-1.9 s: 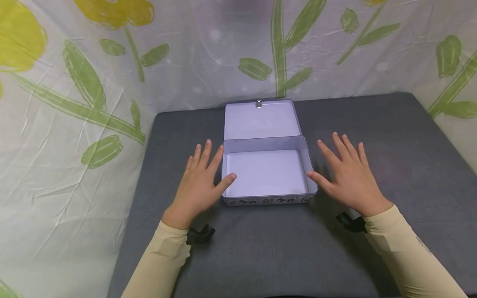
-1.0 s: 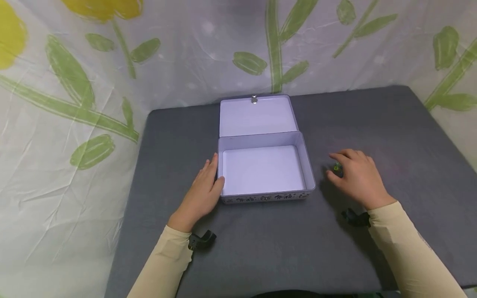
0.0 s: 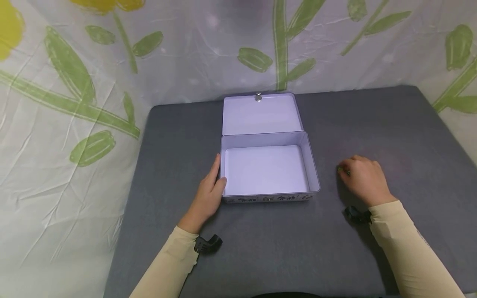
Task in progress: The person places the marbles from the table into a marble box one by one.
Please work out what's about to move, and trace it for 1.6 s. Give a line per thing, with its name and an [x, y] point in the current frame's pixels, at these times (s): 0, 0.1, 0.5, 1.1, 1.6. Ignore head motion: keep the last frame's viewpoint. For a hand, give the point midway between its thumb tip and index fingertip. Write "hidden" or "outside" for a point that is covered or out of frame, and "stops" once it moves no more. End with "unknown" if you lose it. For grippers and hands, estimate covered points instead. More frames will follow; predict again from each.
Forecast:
yellow-green glass marble: hidden hidden [340, 159] [324, 134] [294, 126]
right hand: [336, 169] [335, 169] [333, 160] [317, 137] [290, 129]

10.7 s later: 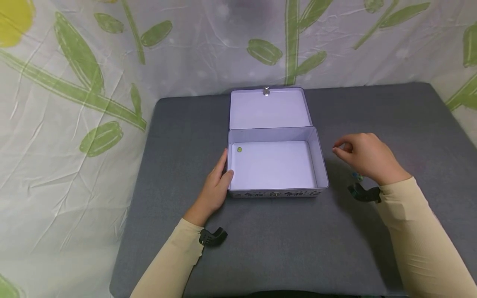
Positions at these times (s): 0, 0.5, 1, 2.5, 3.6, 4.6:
red glass marble: [334, 148] [318, 133] [297, 126] [237, 127] [242, 142] [245, 145]
right hand: [328, 150] [315, 137] [295, 130] [243, 132] [239, 147] [241, 151]

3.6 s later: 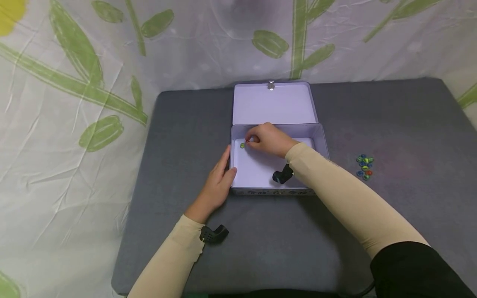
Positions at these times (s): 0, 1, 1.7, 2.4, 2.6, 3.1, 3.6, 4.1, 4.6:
red glass marble: [247, 142] [250, 145] [246, 145] [262, 160] stops
right hand: [242, 144] [244, 147] [241, 143] [241, 133] [241, 130] [254, 122] [273, 124] [292, 129] [308, 135]

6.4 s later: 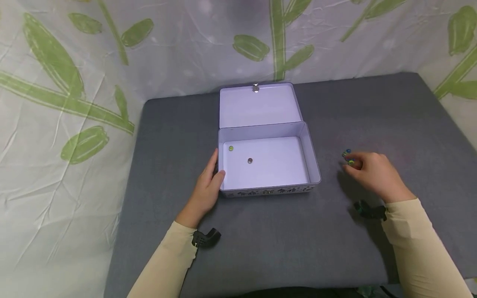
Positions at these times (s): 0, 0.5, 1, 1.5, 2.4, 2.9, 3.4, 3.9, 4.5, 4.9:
blue glass marble: hidden [347, 168] [347, 167] [342, 159] [320, 139] [304, 134] [289, 129] [273, 127] [258, 123] [253, 130]
right hand: [338, 163] [341, 170] [340, 170] [336, 162] [314, 144] [299, 138] [285, 134] [271, 131] [256, 127] [251, 134]

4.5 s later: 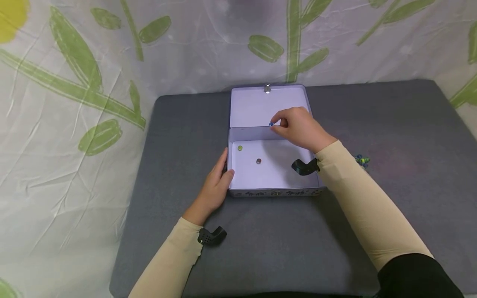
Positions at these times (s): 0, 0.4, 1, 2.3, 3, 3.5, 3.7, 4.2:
blue glass marble: [271, 124] [265, 131] [264, 141] [264, 151] [266, 164] stops
right hand: [268, 128] [262, 134] [259, 145] [260, 151] [261, 147] [274, 147] [282, 145] [311, 143]

